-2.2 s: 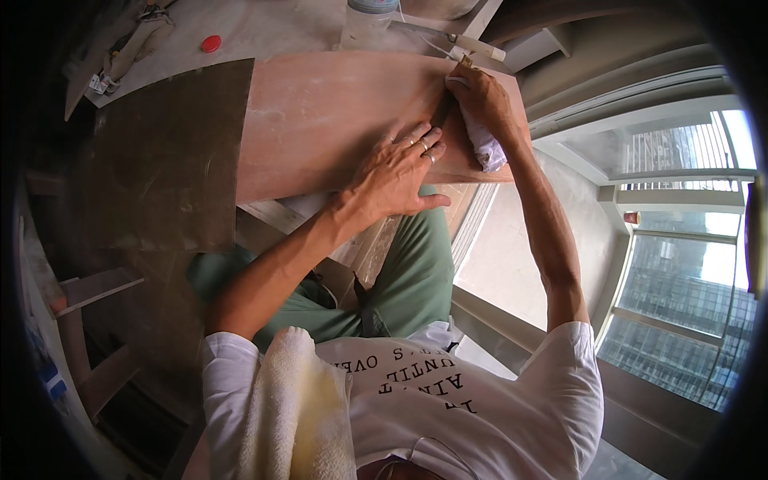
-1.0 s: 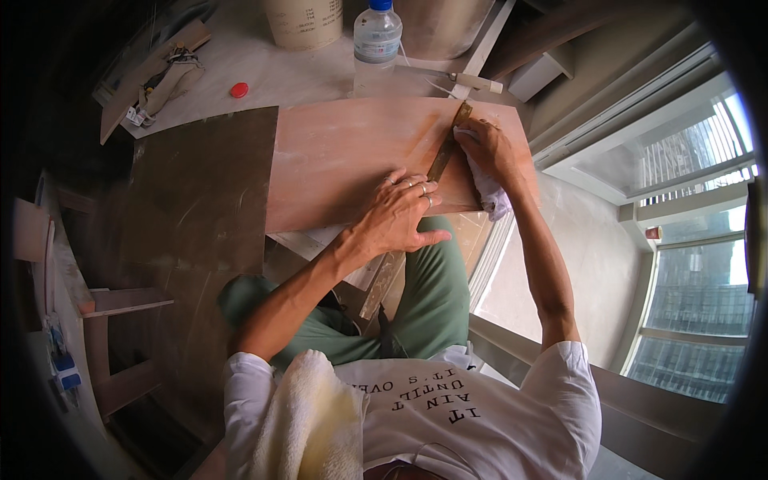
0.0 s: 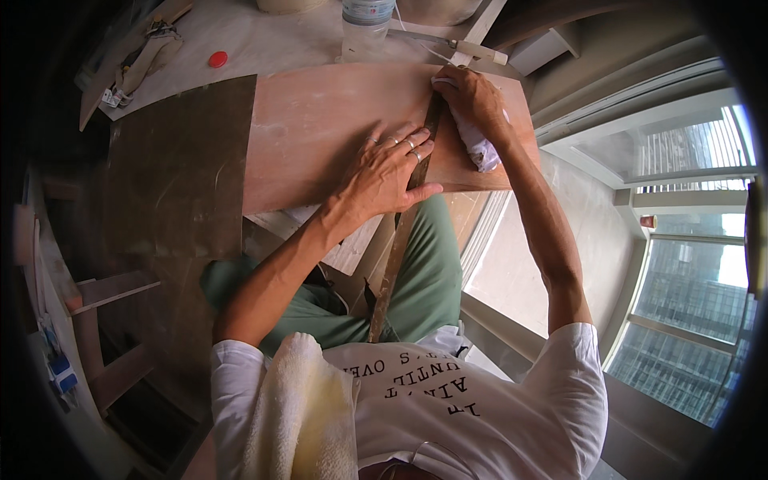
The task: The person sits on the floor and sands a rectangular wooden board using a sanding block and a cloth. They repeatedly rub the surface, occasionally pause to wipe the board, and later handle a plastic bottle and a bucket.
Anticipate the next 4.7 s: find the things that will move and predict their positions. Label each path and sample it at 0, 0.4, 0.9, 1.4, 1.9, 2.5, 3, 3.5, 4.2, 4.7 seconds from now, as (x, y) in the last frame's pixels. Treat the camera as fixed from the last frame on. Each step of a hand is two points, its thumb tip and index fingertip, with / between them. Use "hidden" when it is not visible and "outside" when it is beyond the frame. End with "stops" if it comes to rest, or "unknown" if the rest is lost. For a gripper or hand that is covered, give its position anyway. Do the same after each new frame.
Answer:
white crumpled cloth: (475, 140) (475, 146) (473, 151) (477, 124) (488, 119) (444, 169) (436, 175) (529, 163) (511, 162) (493, 149)
long metal ruler: (406, 221) (407, 220) (403, 223) (407, 218) (403, 195) stops
left hand: (436, 188)/(425, 147) (437, 190)/(426, 144) (436, 193)/(425, 145) (438, 191)/(428, 142) (405, 132)/(401, 106) (406, 114)/(409, 99) (402, 116)/(397, 107) (477, 216)/(464, 207) (459, 186)/(458, 182) (465, 196)/(466, 186)
right hand: (438, 86)/(440, 79) (435, 92)/(438, 82) (437, 91)/(439, 83) (471, 67)/(471, 67) (481, 69)/(468, 73) (430, 104)/(417, 105) (432, 108)/(416, 108) (548, 102)/(533, 100) (509, 96)/(506, 97) (479, 96)/(481, 95)

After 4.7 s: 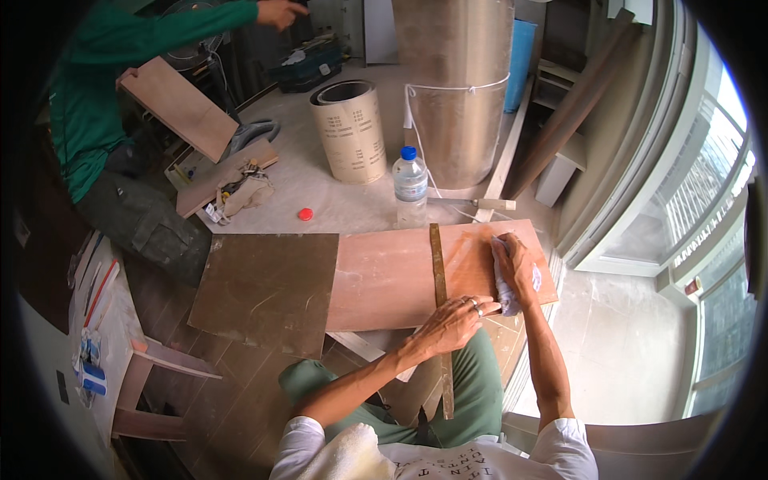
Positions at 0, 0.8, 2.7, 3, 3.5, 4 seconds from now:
white crumpled cloth: (504, 280) (490, 268) (486, 245) stops
long metal ruler: (443, 307) (449, 313) (438, 255) hidden hidden hidden
flat grey laminate sheet: outside outside outside outside outside (466, 43)
grey-green utility knife: hidden hidden (463, 27) (463, 27) (459, 28) (454, 65)
left hand: (490, 319)/(491, 312) (462, 373)/(439, 363) (434, 279)/(420, 290) (505, 114)/(484, 139) (452, 11)/(449, 35) (485, 12)/(468, 42)
right hand: (498, 243)/(501, 241) (495, 246)/(497, 245) (577, 231)/(567, 245) (592, 75)/(585, 87) (512, 8)/(501, 15) (519, 8)/(506, 23)

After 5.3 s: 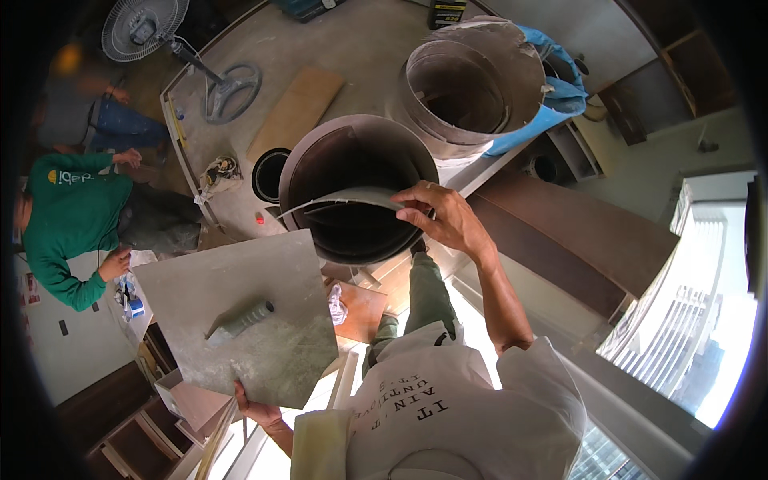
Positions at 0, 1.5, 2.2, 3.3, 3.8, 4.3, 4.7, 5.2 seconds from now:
flat grey laminate sheet: (240, 318) (258, 305) (245, 298) (262, 247) (254, 273) (250, 217) (342, 55) (560, 36)
grey-green utility knife: (240, 322) (262, 311) (253, 305) (259, 248) (256, 271) (249, 213) (309, 54) (559, 32)
curled brown laminate strip: (473, 82) (473, 82) (495, 90) (473, 80) (481, 88) (471, 90) (503, 87) (503, 87)
left hand: (235, 386)/(239, 364) (257, 386)/(258, 363) (249, 387)/(252, 363) (246, 343)/(247, 318) (247, 364)/(245, 341) (217, 324)/(218, 297) (208, 134)/(226, 115) outside
right hand: (406, 213)/(402, 197) (453, 105)/(444, 85) (541, 78)/(545, 71) (444, 115)/(451, 98) (455, 65)/(457, 56) (441, 65)/(443, 23) (476, 32)/(463, 16) (618, 86)/(620, 79)

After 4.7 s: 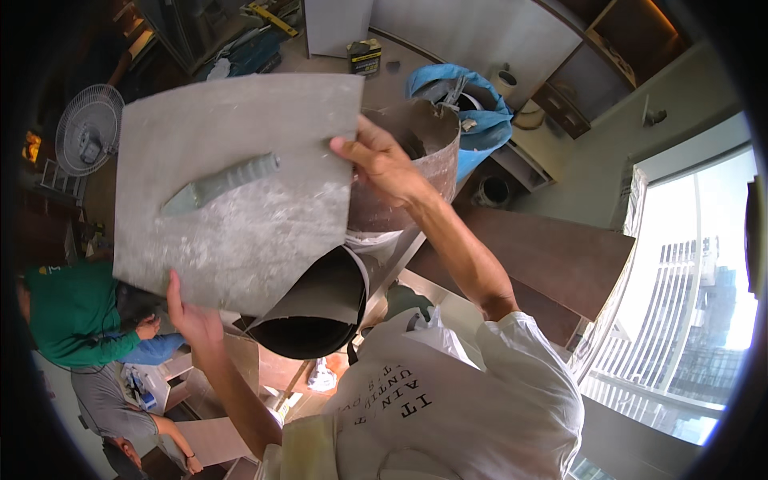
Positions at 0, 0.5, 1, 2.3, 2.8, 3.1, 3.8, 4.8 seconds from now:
flat grey laminate sheet: (238, 190) (457, 61) (467, 106) (467, 96) stops
grey-green utility knife: (221, 184) (455, 58) (467, 109) (462, 98) stops
curled brown laminate strip: (406, 162) (406, 162) (374, 164) (367, 167) (407, 104) (379, 103) (310, 128) (331, 107)
left hand: (167, 266)/(177, 244) (300, 89)/(291, 84) (311, 134)/(295, 133) (309, 129)/(304, 130) (303, 119)/(309, 107) (342, 180)/(331, 149) (224, 129)/(207, 105) (199, 85)/(215, 114)
right hand: (331, 130)/(327, 109) (523, 91)/(525, 82) (519, 139)/(531, 137) (402, 166)/(395, 153) (403, 77)/(392, 60) (331, 79)/(347, 60) (238, 116)/(248, 98) (402, 177)/(404, 171)

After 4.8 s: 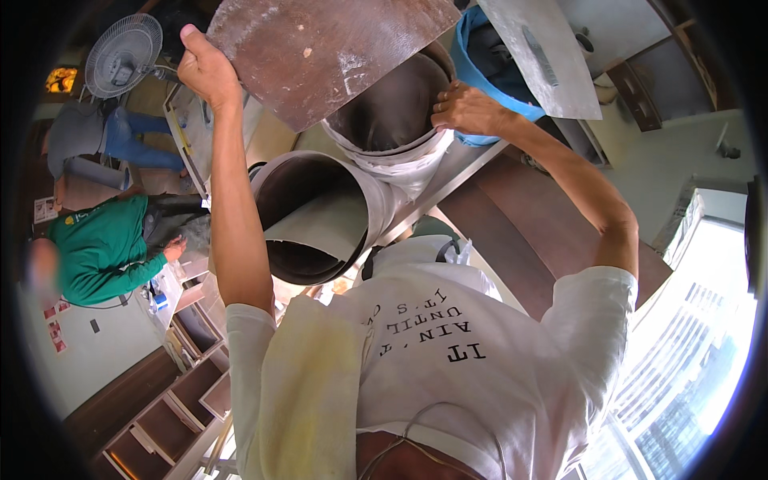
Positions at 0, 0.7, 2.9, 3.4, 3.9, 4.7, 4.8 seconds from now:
curled brown laminate strip: (334, 48) (402, 8) (549, 36) outside (97, 106) (306, 473) (348, 474)
right hand: (439, 127)/(442, 122) (507, 68)/(508, 53) unknown

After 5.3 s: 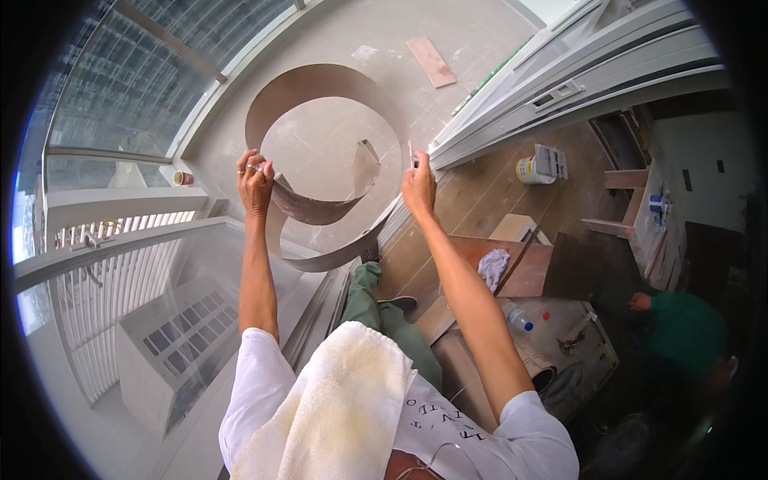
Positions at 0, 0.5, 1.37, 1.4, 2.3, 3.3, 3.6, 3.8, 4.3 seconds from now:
brown laminate roll with white wrapping: hidden hidden (433, 452) (429, 449) (441, 463) (452, 477) stops
left hand: (267, 161)/(266, 168) (286, 205)/(284, 194) (527, 462)/(530, 461) (516, 469)/(518, 468) (484, 467)/(490, 463) (553, 438)/(554, 432) (564, 421)/(564, 416) (569, 416)/(567, 412) (568, 412)/(565, 411)
right hand: (410, 169)/(416, 153) (351, 226)/(366, 205) outside (422, 478)/outside outside outside outside outside outside

